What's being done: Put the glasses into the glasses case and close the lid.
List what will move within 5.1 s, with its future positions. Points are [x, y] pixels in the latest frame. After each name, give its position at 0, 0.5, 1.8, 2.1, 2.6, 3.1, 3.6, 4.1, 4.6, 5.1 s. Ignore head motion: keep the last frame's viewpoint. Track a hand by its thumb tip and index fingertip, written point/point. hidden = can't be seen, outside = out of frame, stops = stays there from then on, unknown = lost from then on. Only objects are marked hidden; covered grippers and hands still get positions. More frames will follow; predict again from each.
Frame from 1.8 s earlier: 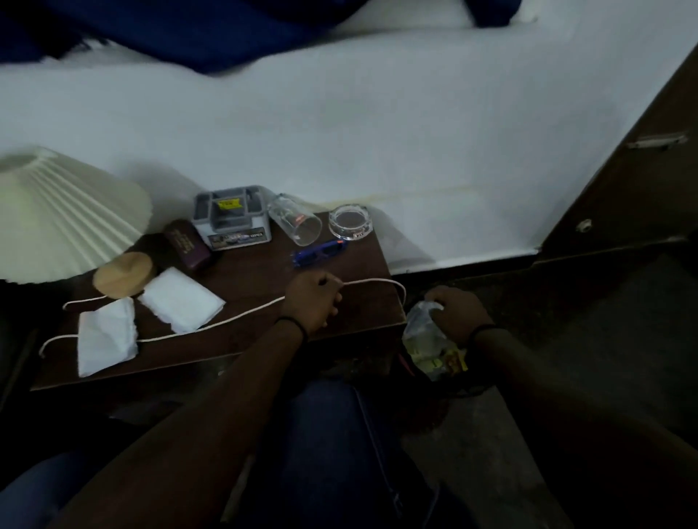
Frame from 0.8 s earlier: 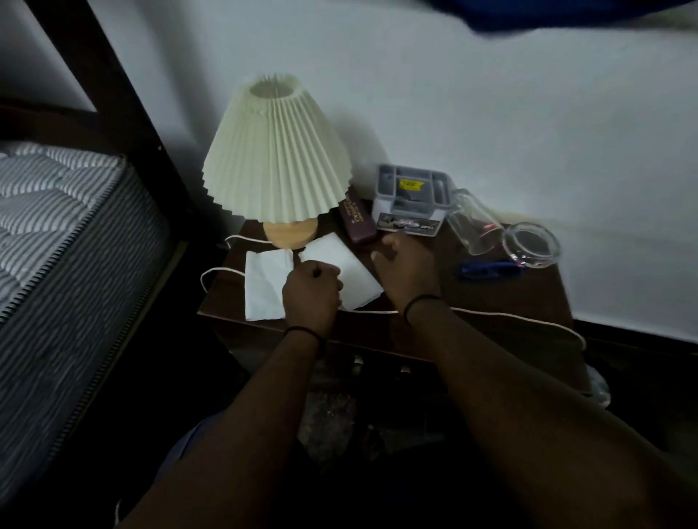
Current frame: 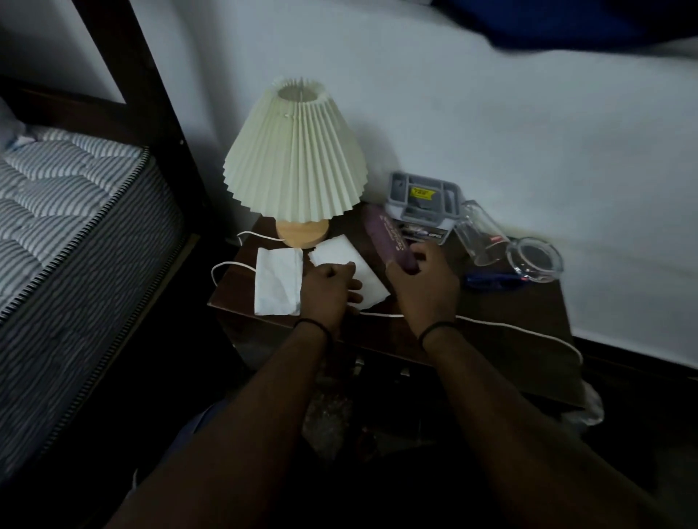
purple glasses case: [389, 240] [377, 300] [389, 323] [398, 315] [401, 301] [391, 299] [392, 292] [383, 306] [379, 309] [388, 306]
blue glasses: [494, 281] [494, 281] [494, 281] [494, 281] [494, 281] [487, 279] [497, 271] [486, 310] [454, 324] [431, 307]
left hand: [351, 265]/[355, 276] [378, 299]/[378, 301] [374, 297]/[383, 308] [369, 292]/[380, 291] [369, 280]/[382, 277] [361, 275]/[372, 273] [361, 270]/[373, 268] [347, 281]/[360, 277] [347, 286]/[363, 284] [355, 283]/[371, 279]
right hand: [389, 264]/[405, 251] [418, 328]/[416, 310] [425, 308]/[422, 329] [440, 305]/[436, 335] [484, 290]/[485, 268] [481, 287]/[478, 271] [500, 282]/[503, 268] [497, 305]/[502, 294] [467, 305]/[453, 297] [434, 305]/[433, 290]

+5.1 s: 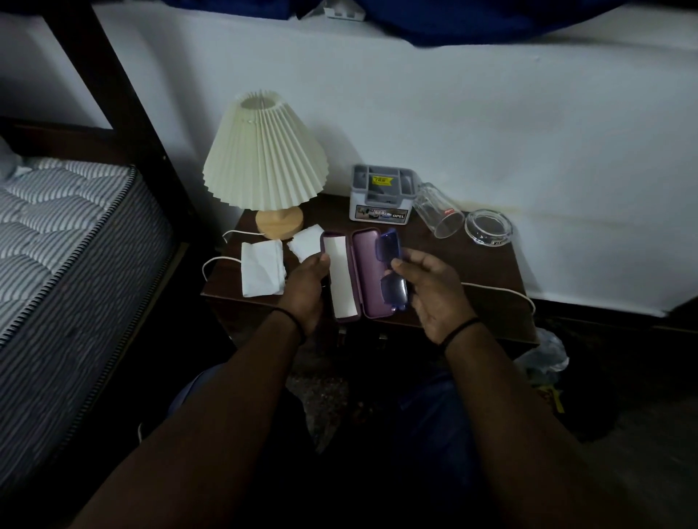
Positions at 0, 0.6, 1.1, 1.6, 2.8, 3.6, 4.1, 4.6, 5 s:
purple glasses case: [358, 275] [371, 265] [376, 260] [374, 262] [356, 262] [349, 269] [347, 243] [341, 219] [334, 209]
blue glasses: [392, 269] [365, 275] [365, 272] [363, 273] hidden hidden hidden hidden hidden
left hand: [325, 257]/[339, 253] [348, 260]/[359, 250] [351, 261]/[362, 248] [349, 259]/[362, 249] [336, 244]/[357, 254] [340, 251]/[350, 261] [321, 233]/[336, 249] [317, 255]/[318, 251] [320, 269]/[319, 257]
right hand: [391, 265]/[392, 254] [371, 272]/[375, 266] [372, 270]/[376, 268] [366, 270]/[372, 269] [354, 273]/[365, 250] [351, 278]/[357, 288] [350, 266]/[366, 252] [333, 232]/[357, 231] [315, 223]/[354, 214]

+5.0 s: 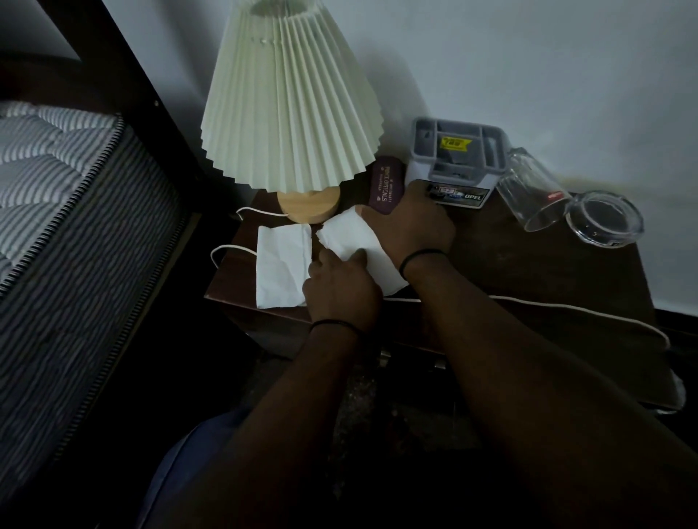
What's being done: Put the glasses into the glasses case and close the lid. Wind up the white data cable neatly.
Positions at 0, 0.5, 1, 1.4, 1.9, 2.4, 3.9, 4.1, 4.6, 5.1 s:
white data cable: [404, 300] [404, 300] [404, 300] [404, 300] [404, 300] [404, 300] [417, 340] [396, 300] [419, 249] [416, 242]
folded white tissue: [361, 248] [361, 248] [361, 248] [361, 248] [361, 248] [384, 258] [432, 317] stops
folded white tissue: [282, 266] [282, 266] [282, 266] [282, 266] [282, 266] [265, 294] [315, 262] [316, 268] [305, 254] [301, 258]
left hand: [361, 273]/[361, 252] [365, 272]/[353, 246] [374, 269]/[345, 247] [355, 260]/[341, 247] [360, 257]/[346, 247] [309, 233]/[299, 220] [320, 224]/[297, 237] [317, 218]/[316, 268] [308, 274]/[296, 276] [289, 264]/[285, 264]
right hand: [357, 205]/[412, 193] [366, 202]/[393, 197] [391, 191]/[402, 200] [451, 260]/[451, 256] [398, 269]/[422, 259] [400, 270]/[400, 272] [428, 338]/[429, 339] [433, 304]/[436, 307] [481, 264]/[474, 268] [487, 259]/[483, 265]

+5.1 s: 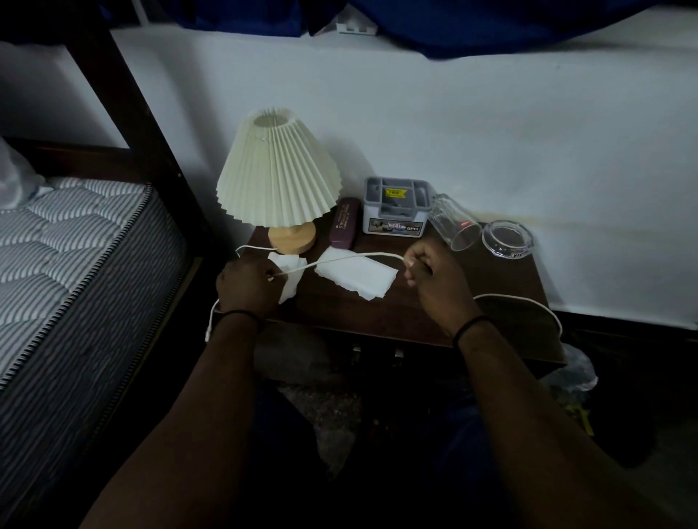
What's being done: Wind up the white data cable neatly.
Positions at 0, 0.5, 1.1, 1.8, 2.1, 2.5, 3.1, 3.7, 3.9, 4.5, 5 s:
white data cable: [365, 254] [373, 247] [385, 228] [446, 186] [504, 245] [437, 260] [380, 278] [390, 310] [420, 318] [360, 256] [401, 311]
folded white tissue: [288, 274] [284, 276] [276, 268] [263, 294] stops
left hand: [280, 278]/[276, 279] [281, 281]/[275, 282] [303, 293]/[293, 298] [370, 266]/[366, 275] [390, 268]/[383, 282] [401, 252]/[402, 270] [276, 155]/[313, 149] [367, 256]/[384, 245] [387, 268]/[386, 323] [322, 185]/[344, 150] [380, 263]/[392, 281]
right hand: [410, 260]/[406, 263] [425, 256]/[420, 259] [436, 235]/[430, 240] [465, 223]/[424, 222] [487, 236]/[507, 159] [438, 243]/[434, 257] [396, 291]/[384, 288] [383, 298]/[377, 299] [408, 296]/[412, 300] [395, 303]/[375, 268] [403, 291]/[399, 286]

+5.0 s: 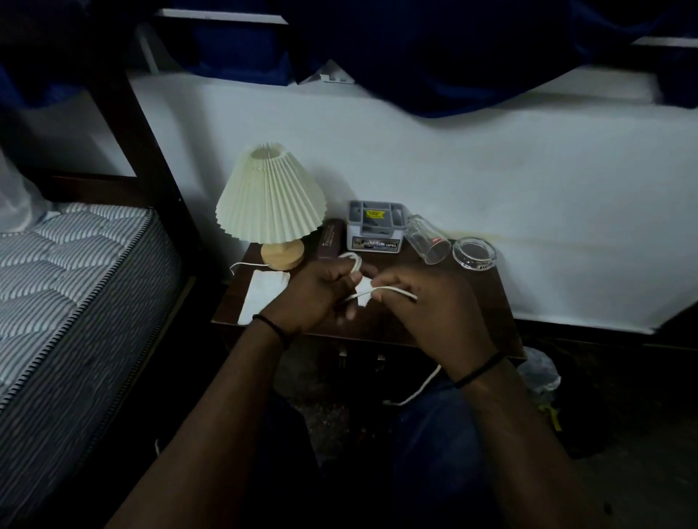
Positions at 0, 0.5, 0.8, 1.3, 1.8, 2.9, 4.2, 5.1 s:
white data cable: [366, 288] [379, 301] [341, 275] [339, 264] [363, 303] [365, 300] [356, 330] [353, 334]
left hand: [358, 268]/[369, 283] [381, 266]/[354, 298] [316, 219]/[353, 225] [352, 250]/[357, 263] [362, 270]/[344, 327] [361, 264]/[379, 298] [363, 274]/[346, 311] [356, 271]/[352, 308]
right hand: [376, 288]/[373, 285] [401, 274]/[395, 275] [364, 295]/[355, 309] [351, 307]/[346, 311] [398, 293]/[390, 285] [381, 298]/[377, 291] [374, 310]/[366, 271] [363, 318]/[363, 296]

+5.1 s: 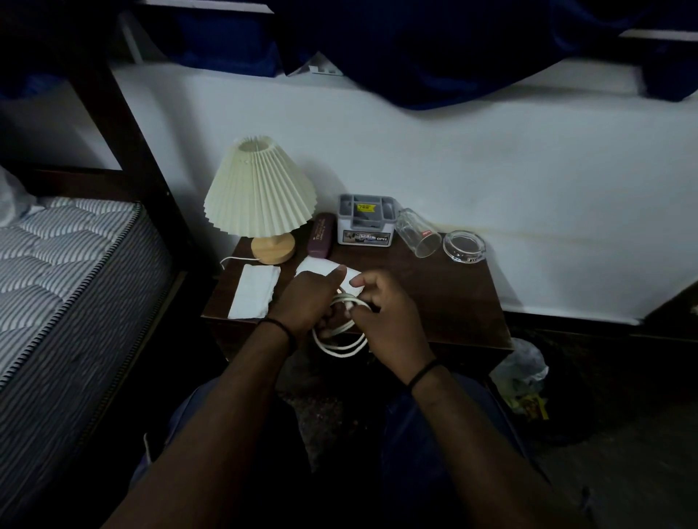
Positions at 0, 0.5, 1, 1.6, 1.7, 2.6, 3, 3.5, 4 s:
white data cable: [341, 326] [365, 316] [374, 316] [364, 307] [363, 308] [369, 316] [368, 310] stops
left hand: [344, 264]/[341, 301] [357, 274]/[366, 291] [373, 290]/[369, 295] [353, 285]/[364, 289] [354, 286]/[366, 291] [358, 303]/[359, 311] [354, 299]/[358, 305] [357, 297]/[357, 300] [360, 291]/[361, 297]
right hand: [351, 310]/[351, 288] [374, 308]/[362, 291] [388, 313]/[369, 293] [379, 293]/[363, 289] [376, 292]/[362, 289] [382, 297]/[378, 297] [381, 298]/[379, 297] [382, 290]/[382, 295] [385, 289]/[382, 291]

